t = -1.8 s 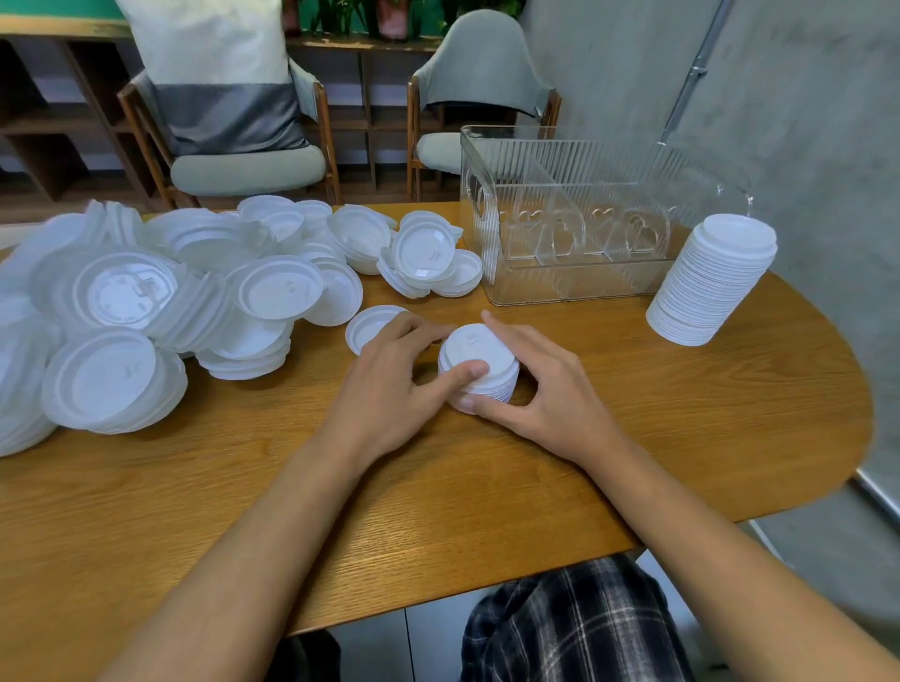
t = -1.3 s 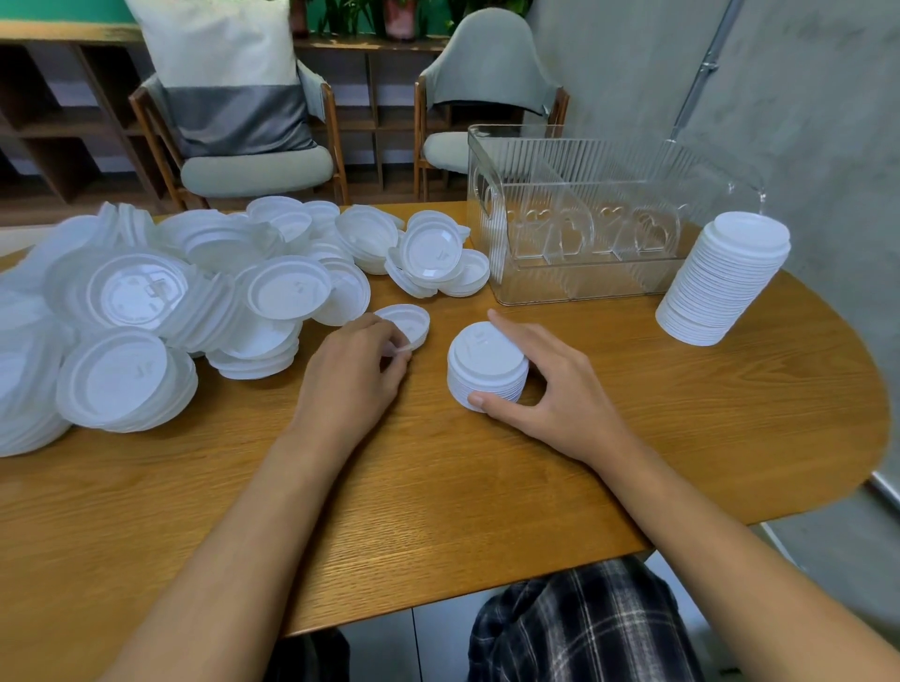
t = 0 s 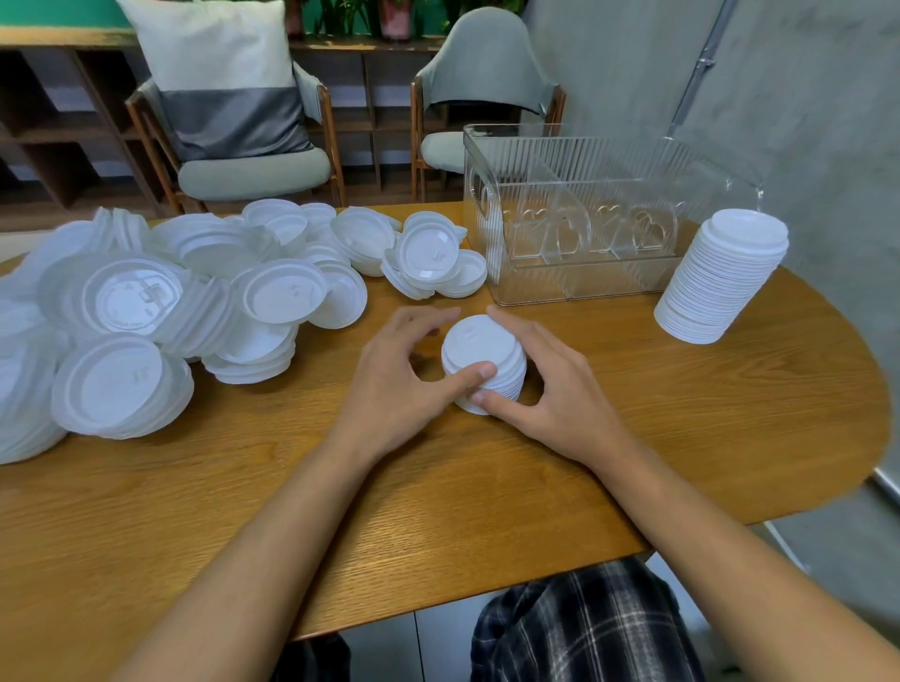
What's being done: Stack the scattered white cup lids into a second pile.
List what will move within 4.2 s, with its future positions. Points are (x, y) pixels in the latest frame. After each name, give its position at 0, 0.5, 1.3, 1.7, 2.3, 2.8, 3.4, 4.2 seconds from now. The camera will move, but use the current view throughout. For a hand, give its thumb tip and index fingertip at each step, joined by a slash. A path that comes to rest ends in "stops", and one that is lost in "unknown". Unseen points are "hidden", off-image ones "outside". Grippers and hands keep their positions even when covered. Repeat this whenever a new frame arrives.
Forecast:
short stack of white cup lids: (485, 371) (482, 370) (490, 351) stops
white cup lid: (481, 347) (481, 350) (491, 330) (493, 331) (491, 331) (494, 333) hidden hidden
white cup lid: (427, 252) (427, 252) (429, 246) (429, 265) (426, 311) (428, 318) (473, 319) (491, 332)
left hand: (489, 368)/(464, 310) (499, 377)/(473, 317) (422, 302)/(433, 267) (424, 293)/(433, 286) (440, 337)/(431, 316) (442, 339)/(425, 330) (457, 323)/(451, 288) (492, 362)/(479, 308)
right hand: (476, 393)/(491, 310) (470, 404)/(490, 310) (478, 377)/(497, 295) (478, 377)/(495, 299) (479, 373)/(494, 305) (477, 373)/(496, 306) (478, 371)/(500, 285) (481, 376)/(501, 292)

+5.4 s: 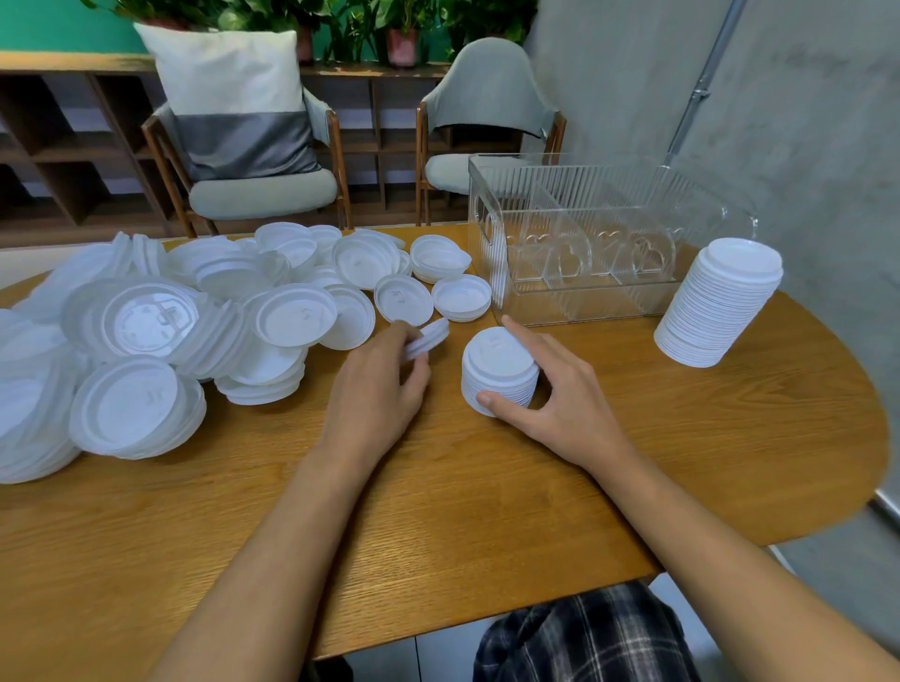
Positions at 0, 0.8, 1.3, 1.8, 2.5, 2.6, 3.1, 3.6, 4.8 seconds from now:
short stack of white cup lids: (499, 374) (492, 390) (490, 383) (491, 383) (490, 383) (490, 383) (510, 363) (514, 359) (499, 377)
white cup lid: (425, 339) (479, 364) (491, 358) (492, 360) (495, 362) (494, 363) (513, 342) (516, 337) hidden
white cup lid: (461, 294) (461, 294) (461, 294) (461, 294) (461, 294) (461, 294) (461, 294) (463, 299) (494, 349)
left hand: (424, 355)/(422, 349) (483, 345)/(467, 347) (492, 386)/(473, 308) (498, 391)/(479, 316) (515, 390)/(488, 327) (515, 390)/(487, 326) (443, 352)/(451, 321) (450, 325)/(463, 307) (502, 348)/(477, 332)
right hand: (484, 397)/(506, 319) (482, 407)/(490, 331) (480, 403)/(492, 332) (482, 405)/(496, 327) (482, 415)/(497, 326) (482, 415)/(497, 324) (491, 381)/(525, 308) (495, 376)/(529, 306) (484, 396)/(505, 314)

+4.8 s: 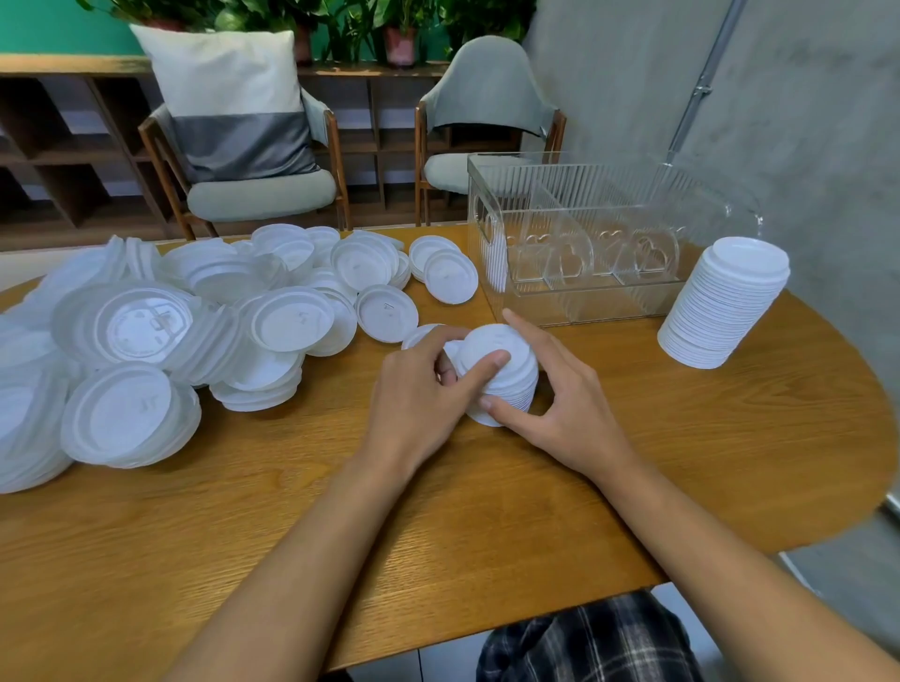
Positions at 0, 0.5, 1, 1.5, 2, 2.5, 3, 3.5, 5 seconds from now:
white cup lid: (427, 347) (427, 347) (427, 347) (436, 350) (438, 317) (487, 343) (495, 354) (499, 358) (506, 353)
white cup lid: (387, 314) (387, 314) (387, 314) (387, 314) (387, 314) (387, 314) (387, 314) (387, 314) (419, 310)
left hand: (502, 351)/(477, 335) (498, 385)/(483, 316) (515, 390)/(482, 336) (457, 383)/(437, 362) (440, 341)/(417, 296) (492, 359)/(468, 325) (495, 383)/(476, 312) (525, 381)/(485, 332) (392, 301)/(396, 277)

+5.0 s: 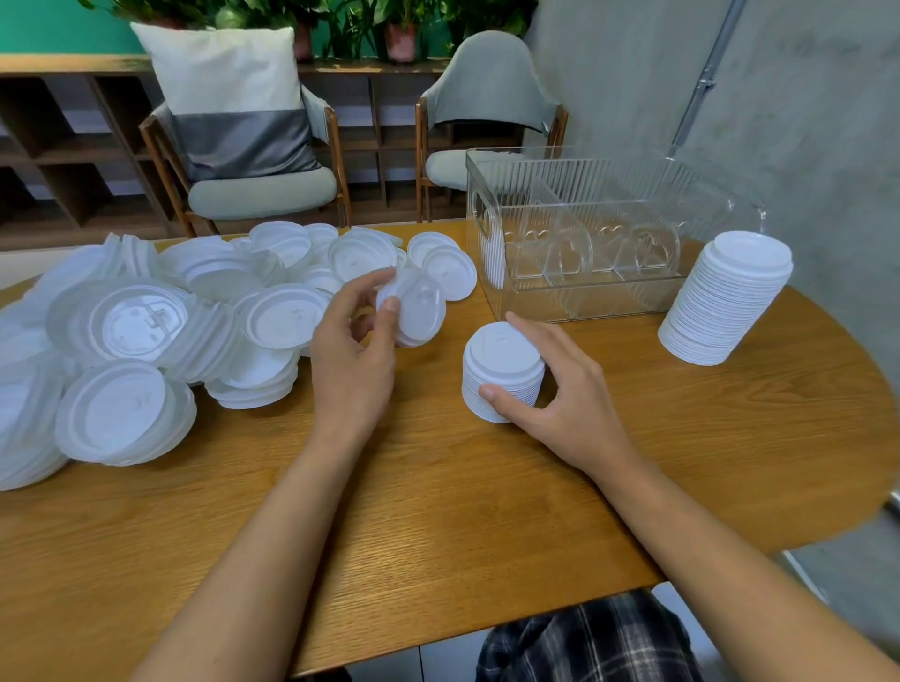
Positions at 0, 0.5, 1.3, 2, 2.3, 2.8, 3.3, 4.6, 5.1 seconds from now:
short stack of white cup lids: (503, 374) (500, 379) (496, 375) (521, 356) (521, 355) (519, 358) (513, 366) (506, 368) (504, 370)
white cup lid: (411, 305) (487, 336) (498, 350) (524, 332) (524, 332) (521, 334) (519, 341) hidden hidden
white cup lid: (449, 273) (449, 273) (449, 273) (449, 273) (445, 271) (432, 308) (478, 314) (508, 341) (507, 343)
left hand: (388, 297)/(392, 273) (454, 326)/(463, 311) (504, 379)/(487, 320) (454, 338)/(453, 302) (462, 315)/(453, 282) (432, 327)/(432, 313) (470, 335)/(458, 283) (521, 367)/(495, 308) (525, 365)/(495, 315)
right hand: (485, 389)/(508, 319) (485, 393)/(511, 307) (485, 394)/(506, 316) (500, 370)/(533, 303) (501, 371)/(531, 304) (497, 371)/(528, 304) (493, 376)/(532, 291) (492, 387)/(517, 308) (493, 389)/(515, 309)

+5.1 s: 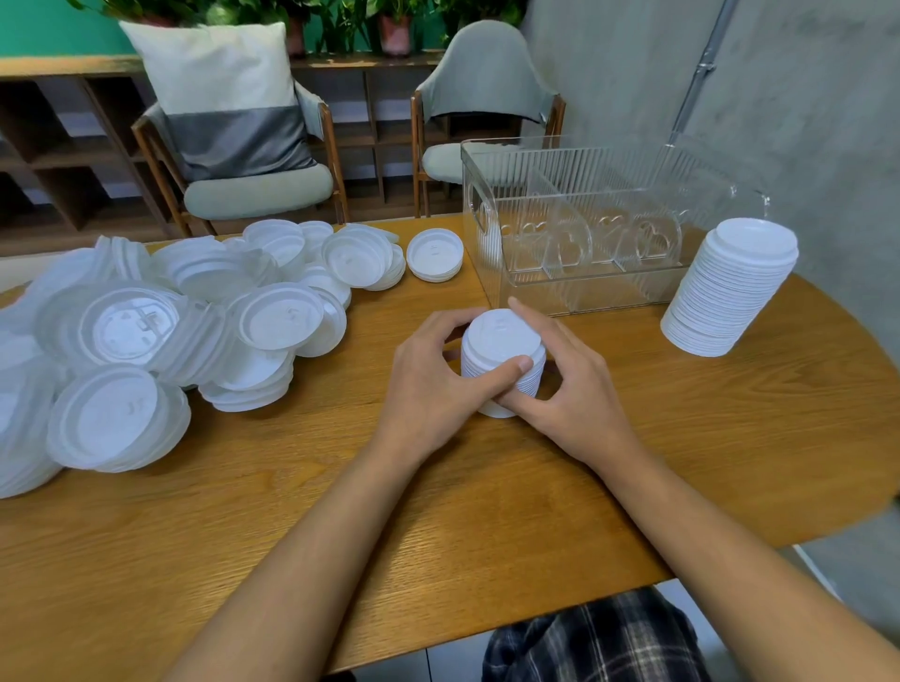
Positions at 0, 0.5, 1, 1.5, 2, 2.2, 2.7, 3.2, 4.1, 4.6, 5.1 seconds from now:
short stack of white cup lids: (502, 366) (518, 353) (519, 350) (512, 359) (504, 366) stops
white cup lid: (503, 339) (520, 327) (520, 323) (513, 331) (504, 339) (512, 336) hidden hidden hidden hidden hidden
white cup lid: (435, 253) (435, 253) (436, 249) (430, 301) (426, 316) (434, 287) (500, 333) stops
white cup lid: hidden hidden hidden hidden hidden (408, 325) (408, 325) (408, 325) (411, 326) (402, 322) (435, 287)
left hand: (523, 360)/(492, 310) (459, 327)/(453, 302) (450, 295)/(453, 263) (422, 343)/(445, 330) (430, 345)/(424, 318) (431, 309)/(413, 281) (497, 348)/(483, 319) (506, 357)/(479, 301) (428, 354)/(428, 324) (413, 353)/(424, 336) (423, 309)/(408, 265)
right hand: (492, 386)/(513, 303) (497, 369)/(531, 295) (499, 365)/(531, 297) (493, 377)/(518, 303) (489, 379)/(511, 309) (495, 375)/(520, 306) (496, 379)/(522, 297) (489, 380)/(525, 293) (488, 388)/(511, 308) (488, 388)/(511, 308) (493, 374)/(519, 296)

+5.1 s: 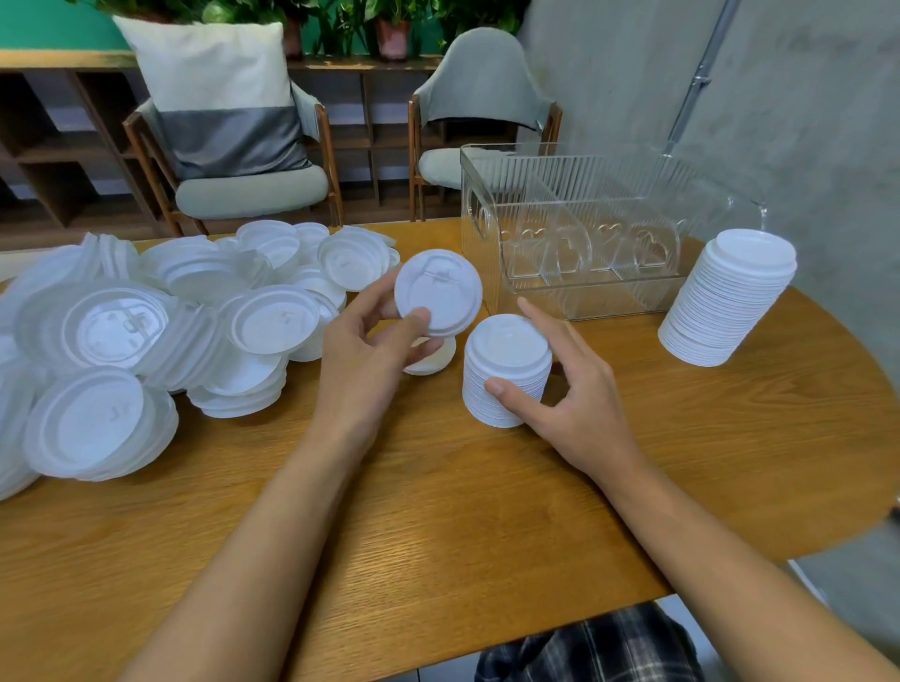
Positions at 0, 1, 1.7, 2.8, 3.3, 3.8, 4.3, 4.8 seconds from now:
white cup lid: (437, 293) (504, 344) (506, 350) (515, 335) (520, 334) hidden hidden hidden
white cup lid: (426, 352) (426, 352) (426, 352) (438, 316) (461, 314) (495, 338) (503, 342) (495, 347)
left hand: (423, 314)/(408, 270) (507, 366)/(481, 310) (522, 373)/(495, 317) (422, 334)/(422, 281) (435, 323)/(438, 276) (487, 355)/(478, 306) (530, 370)/(492, 312) (525, 366)/(496, 314)
right hand: (493, 382)/(520, 303) (490, 391)/(522, 301) (495, 392)/(526, 311) (497, 375)/(528, 304) (495, 375)/(531, 299) (492, 388)/(517, 308) (487, 396)/(520, 304) (485, 400)/(509, 314)

